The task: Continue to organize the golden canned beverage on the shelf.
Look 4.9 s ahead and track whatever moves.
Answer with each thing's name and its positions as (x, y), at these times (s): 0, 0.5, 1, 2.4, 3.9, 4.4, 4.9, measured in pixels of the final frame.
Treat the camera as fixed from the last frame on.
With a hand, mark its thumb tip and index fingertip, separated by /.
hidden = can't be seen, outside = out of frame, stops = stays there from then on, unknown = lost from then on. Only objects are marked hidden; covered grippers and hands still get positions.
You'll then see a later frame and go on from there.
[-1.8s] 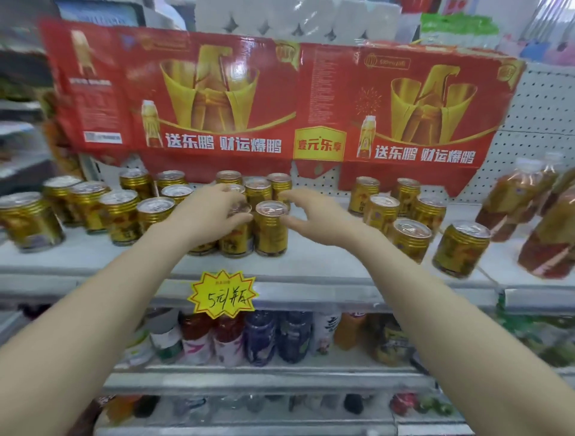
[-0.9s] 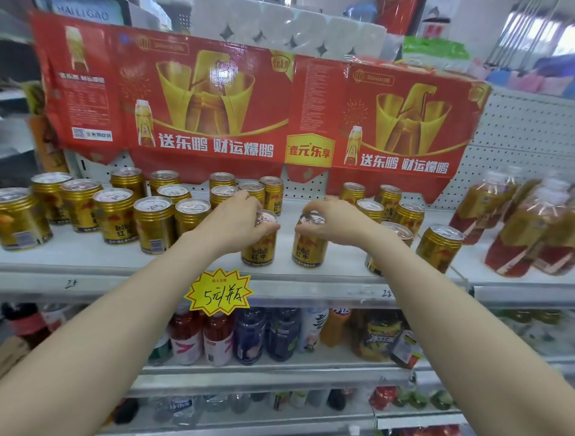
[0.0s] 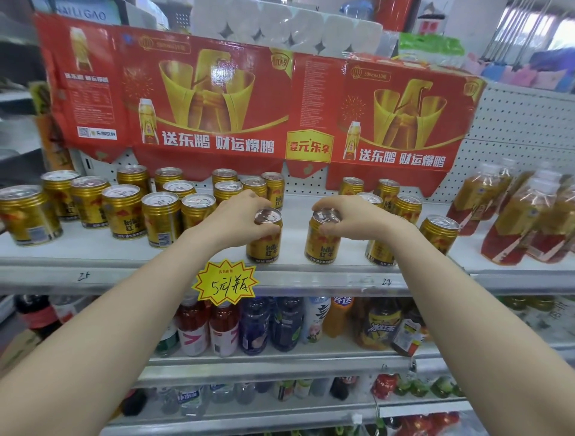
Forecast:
golden drink can: (273, 190) (273, 190) (273, 190) (310, 205) stops
golden drink can: (254, 187) (254, 187) (254, 187) (268, 196) stops
golden drink can: (225, 176) (225, 176) (225, 176) (225, 176) (226, 174) (297, 188) (306, 187)
golden drink can: (227, 191) (227, 191) (227, 191) (227, 191) (229, 183) (255, 177) (270, 176)
left hand: (280, 225)/(273, 205) (283, 225)/(274, 203) (260, 183)/(253, 168) (279, 201)/(263, 189) (232, 200)/(228, 177) (259, 189)/(254, 170) (275, 186)/(268, 170)
right hand: (322, 225)/(311, 208) (318, 227)/(311, 211) (291, 182)/(287, 165) (305, 201)/(306, 187) (224, 177)/(219, 167) (296, 178)/(298, 176) (300, 177)/(314, 175)

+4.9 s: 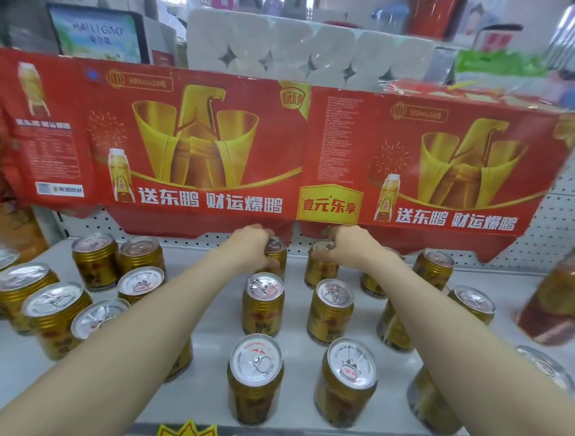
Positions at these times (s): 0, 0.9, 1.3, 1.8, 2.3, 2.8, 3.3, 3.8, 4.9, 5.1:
golden drink can: (272, 257) (274, 258) (273, 258) (245, 263) stops
golden drink can: (179, 356) (179, 356) (179, 356) (179, 356) (163, 341) (171, 360) (165, 365) (158, 369) stops
golden drink can: (101, 322) (101, 322) (101, 322) (101, 322) (88, 356) (81, 369) (63, 386) (56, 375) (67, 366) (67, 366)
golden drink can: (142, 285) (142, 285) (142, 285) (142, 285) (142, 285) (142, 285) (142, 285) (142, 285) (178, 298) (193, 294)
golden drink can: (57, 318) (57, 318) (57, 318) (57, 318) (57, 318) (57, 318) (57, 318) hidden (93, 302) (116, 291)
left hand: (280, 263)/(273, 236) (272, 253)/(284, 231) (270, 254)/(283, 233) (213, 262)/(223, 238) (108, 351)/(130, 299) (91, 363)/(119, 314) (70, 377)/(104, 315) (68, 366)/(78, 320) (95, 295)/(122, 262) (119, 289)/(138, 256)
right hand: (314, 251)/(334, 250) (318, 250)/(320, 240) (317, 252)/(321, 241) (291, 248)/(296, 236) (123, 337)/(154, 298) (125, 351)/(174, 341) (122, 353)/(165, 344) (114, 359)/(152, 334) (164, 283)/(186, 265) (173, 279)/(205, 272)

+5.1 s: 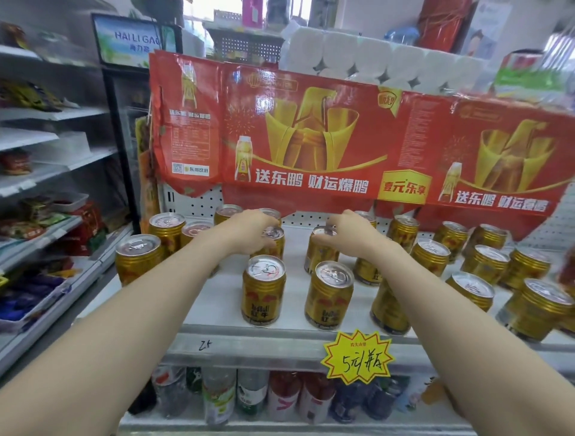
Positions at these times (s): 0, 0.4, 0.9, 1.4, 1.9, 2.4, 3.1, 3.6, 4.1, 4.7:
golden drink can: (269, 216) (269, 216) (269, 216) (269, 216) (269, 216) (269, 216) (315, 223) (321, 220) stops
golden drink can: (228, 214) (228, 214) (228, 214) (228, 214) (228, 214) (228, 214) (259, 221) (275, 216) stops
left hand: (277, 240)/(278, 218) (288, 236)/(281, 221) (283, 236)/(280, 218) (280, 237)/(285, 220) (277, 238)/(283, 228) (240, 212)/(240, 194) (266, 217)/(266, 200) (282, 213)/(276, 204) (279, 212)/(273, 205) (275, 211)/(271, 205)
right hand: (313, 235)/(328, 233) (312, 234)/(326, 235) (310, 233)/(323, 235) (308, 232)/(326, 237) (305, 236)/(329, 235) (274, 209)/(279, 198) (307, 214)/(315, 209) (314, 213)/(315, 206) (312, 213)/(310, 205) (314, 217)/(312, 208)

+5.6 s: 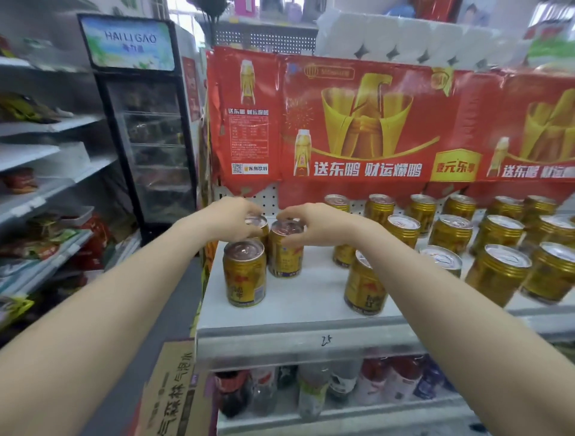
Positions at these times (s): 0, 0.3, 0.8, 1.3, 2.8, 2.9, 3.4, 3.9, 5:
golden drink can: (345, 253) (345, 253) (345, 253) (345, 253) (345, 253) (345, 253) (345, 253) (345, 253) (349, 241)
golden drink can: (286, 247) (292, 234) (284, 220) (281, 218) (280, 210) stops
golden drink can: (255, 232) (253, 231) (253, 229) (254, 231) (287, 240) (287, 240) (287, 240) (287, 240) (283, 235)
golden drink can: (244, 272) (244, 272) (244, 272) (244, 272) (245, 273) (250, 274) (285, 276) (286, 278) (287, 282)
left hand: (264, 228)/(264, 209) (261, 224)/(260, 206) (262, 220)/(256, 203) (266, 224)/(258, 203) (260, 269)/(265, 238) (267, 270)/(269, 240) (313, 268)/(296, 240) (314, 272)/(298, 248) (294, 235)/(287, 213)
right hand: (281, 240)/(276, 213) (284, 227)/(282, 207) (274, 210)/(284, 205) (281, 204)/(289, 188) (346, 227)/(353, 220) (349, 239)/(357, 231) (358, 277)/(355, 243) (356, 272)/(357, 249) (344, 226)/(349, 212)

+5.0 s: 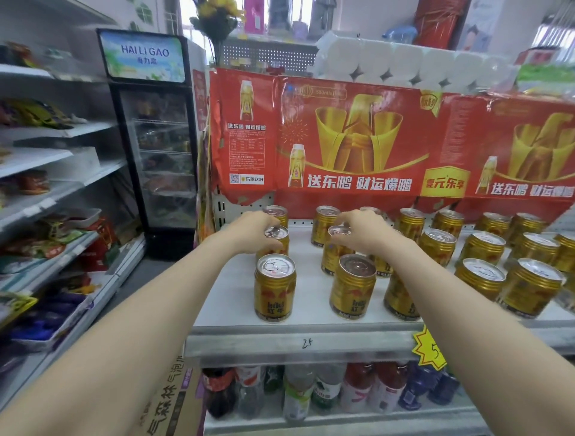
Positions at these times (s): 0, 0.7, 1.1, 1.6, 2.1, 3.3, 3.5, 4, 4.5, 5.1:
golden drink can: (478, 280) (478, 280) (478, 280) (478, 280) (478, 280) (478, 280) (478, 280) (530, 289) (540, 290) (528, 291)
golden drink can: hidden hidden hidden hidden (487, 284) (479, 292) (481, 291) (471, 290) (451, 284) (451, 284)
golden drink can: (402, 298) (402, 298) (402, 298) (402, 298) (404, 285) (409, 288) stops
left hand: (283, 243)/(278, 222) (296, 280)/(291, 249) (295, 281)/(288, 256) (356, 266)/(349, 231) (373, 285)/(364, 246) (426, 286)/(411, 258) (462, 283)/(436, 251) (507, 285)/(481, 257) outside/(544, 251) (571, 282)/(546, 253)
right hand: (330, 236)/(337, 222) (334, 258)/(340, 261) (337, 277)/(341, 259) (400, 256)/(404, 236) (398, 283)/(400, 255) (467, 274)/(466, 245) (525, 250)/(518, 232) (529, 282)/(519, 253) outside outside

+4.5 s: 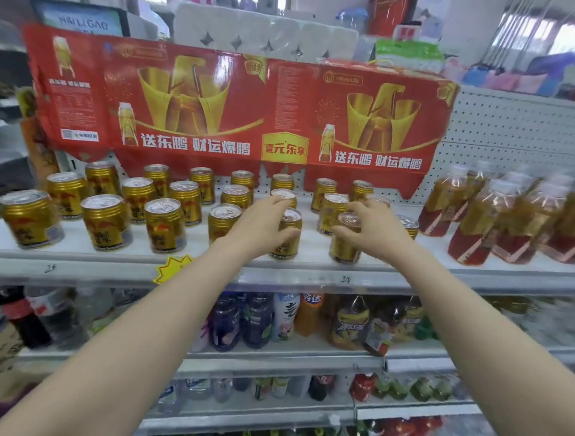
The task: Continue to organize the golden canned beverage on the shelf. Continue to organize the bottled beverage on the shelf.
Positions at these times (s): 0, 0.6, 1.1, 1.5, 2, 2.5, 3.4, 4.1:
left hand: (300, 228)/(291, 199) (307, 226)/(302, 202) (367, 230)/(353, 204) (363, 230)/(353, 206) (363, 231)/(356, 211) (421, 237)/(414, 212) (505, 246)/(476, 212) (501, 243)/(470, 213)
right hand: (334, 225)/(346, 205) (366, 207)/(375, 192) (394, 237)/(395, 212) (395, 233)/(393, 212) (404, 229)/(401, 207) (480, 201)/(497, 169) (547, 208)/outside (533, 213)/(561, 183)

